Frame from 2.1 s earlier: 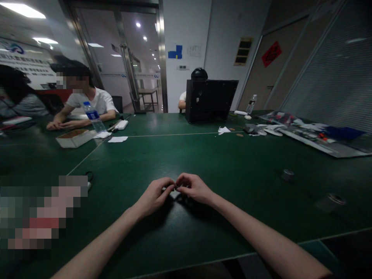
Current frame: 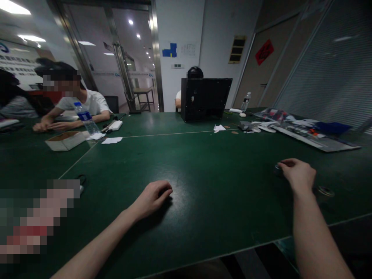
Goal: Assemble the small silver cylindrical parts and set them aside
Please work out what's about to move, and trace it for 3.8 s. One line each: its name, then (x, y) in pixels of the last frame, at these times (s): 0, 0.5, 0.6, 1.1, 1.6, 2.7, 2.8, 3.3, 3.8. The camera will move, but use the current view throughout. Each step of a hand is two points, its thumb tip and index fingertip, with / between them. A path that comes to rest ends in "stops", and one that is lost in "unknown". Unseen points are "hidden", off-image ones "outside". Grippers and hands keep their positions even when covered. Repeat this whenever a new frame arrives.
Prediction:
large silver metal cylinder: (323, 193) (323, 193) (323, 193) (323, 193) hidden (177, 194) (176, 194) (174, 195) (172, 194)
left hand: (172, 191)/(173, 195) (172, 192)/(173, 195) (172, 191)/(173, 195) (172, 192)/(173, 196) (172, 193)/(172, 196) (171, 193)/(172, 195) (171, 192)/(172, 195) (175, 202)/(173, 195) (172, 199)/(174, 189)
right hand: (280, 165)/(282, 165) (279, 165)/(281, 166) (279, 165)/(281, 166) (277, 165)/(283, 165) (304, 192)/(311, 190) (178, 206)/(170, 185) (176, 208)/(170, 185) (172, 210)/(169, 188) (175, 207)/(166, 184)

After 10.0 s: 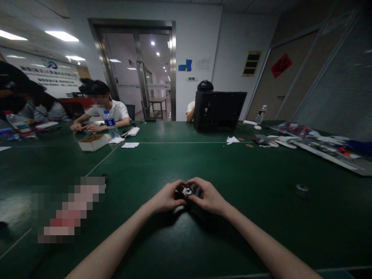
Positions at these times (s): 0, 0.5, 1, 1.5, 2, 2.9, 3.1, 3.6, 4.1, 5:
left hand: (186, 204)/(190, 189) (189, 200)/(190, 188) (188, 192)/(188, 184) (189, 194)/(190, 184) (192, 197)/(190, 191) (189, 191)/(193, 189) (189, 191)/(193, 188) (186, 187)/(193, 184) (189, 189)/(189, 187) (190, 196)/(189, 187)
right hand: (191, 198)/(186, 187) (189, 198)/(186, 185) (190, 207)/(184, 181) (190, 207)/(185, 185) (189, 203)/(188, 181) (186, 202)/(186, 178) (187, 202)/(187, 178) (188, 201)/(188, 180) (190, 201)/(188, 179) (187, 204)/(186, 179)

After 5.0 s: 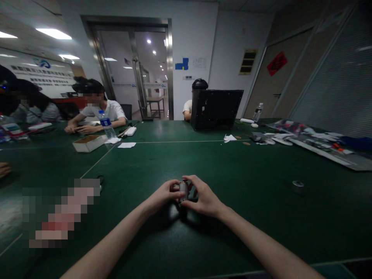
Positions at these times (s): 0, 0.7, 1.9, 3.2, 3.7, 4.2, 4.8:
left hand: (186, 195)/(185, 187) (182, 187)/(188, 184) (185, 189)/(187, 191) (189, 193)/(187, 191) (186, 190)/(190, 188) (185, 190)/(190, 186) (187, 194)/(190, 191)

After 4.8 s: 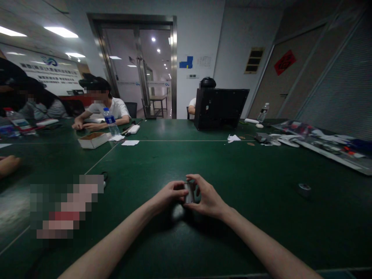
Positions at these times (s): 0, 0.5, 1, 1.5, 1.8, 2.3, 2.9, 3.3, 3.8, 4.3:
left hand: (190, 193)/(193, 190) (190, 193)/(191, 185) (191, 193)/(192, 188) (190, 203)/(188, 189) (190, 204)/(188, 192) (188, 204)/(187, 189) (187, 206)/(186, 193) stops
right hand: (188, 206)/(187, 178) (187, 205)/(186, 179) (186, 204)/(185, 179) (188, 190)/(186, 184) (188, 191)/(187, 191) (195, 199)/(192, 198) (196, 196)/(188, 194) (198, 198)/(194, 193) (195, 196)/(192, 195) (197, 198)/(194, 196)

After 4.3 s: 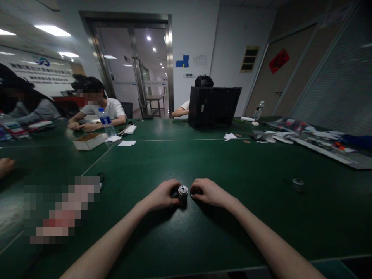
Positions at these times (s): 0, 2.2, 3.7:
large silver metal cylinder: (183, 194) (346, 213) (346, 213)
right hand: (194, 197)/(191, 195) (327, 202)/outside (186, 190)/(186, 190)

